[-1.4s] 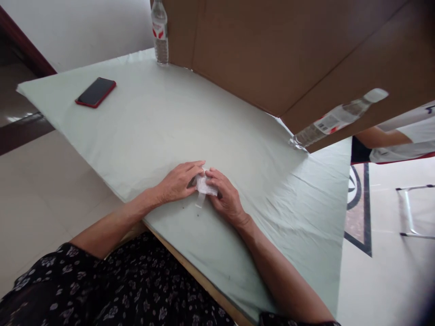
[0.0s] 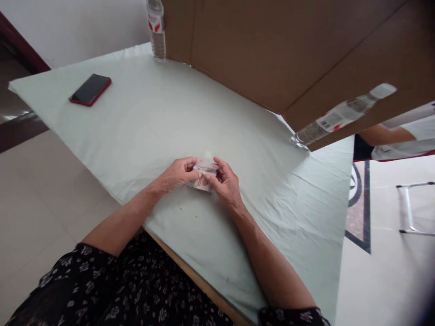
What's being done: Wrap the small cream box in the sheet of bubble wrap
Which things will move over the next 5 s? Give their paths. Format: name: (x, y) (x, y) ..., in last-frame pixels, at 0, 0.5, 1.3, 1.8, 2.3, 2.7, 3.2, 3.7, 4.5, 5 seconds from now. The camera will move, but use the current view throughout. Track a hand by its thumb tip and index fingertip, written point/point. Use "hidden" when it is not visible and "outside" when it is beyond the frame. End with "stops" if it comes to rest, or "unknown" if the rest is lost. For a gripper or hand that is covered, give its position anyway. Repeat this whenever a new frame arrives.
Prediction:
left hand: (203, 174)/(208, 165) (203, 174)/(206, 168) (202, 168)/(203, 158) (200, 165)/(205, 167) (200, 165)/(205, 167) (197, 161)/(200, 161) (196, 180)/(202, 152) (193, 179)/(200, 150) (193, 180)/(204, 153) (205, 176)/(202, 153)
right hand: (205, 174)/(210, 157) (205, 175)/(209, 159) (206, 155)/(206, 158) (203, 170)/(201, 174) (202, 186)/(210, 158) (201, 183)/(206, 161) (201, 188)/(213, 156) (199, 188)/(211, 159) (204, 173)/(201, 170) (208, 159)/(203, 161)

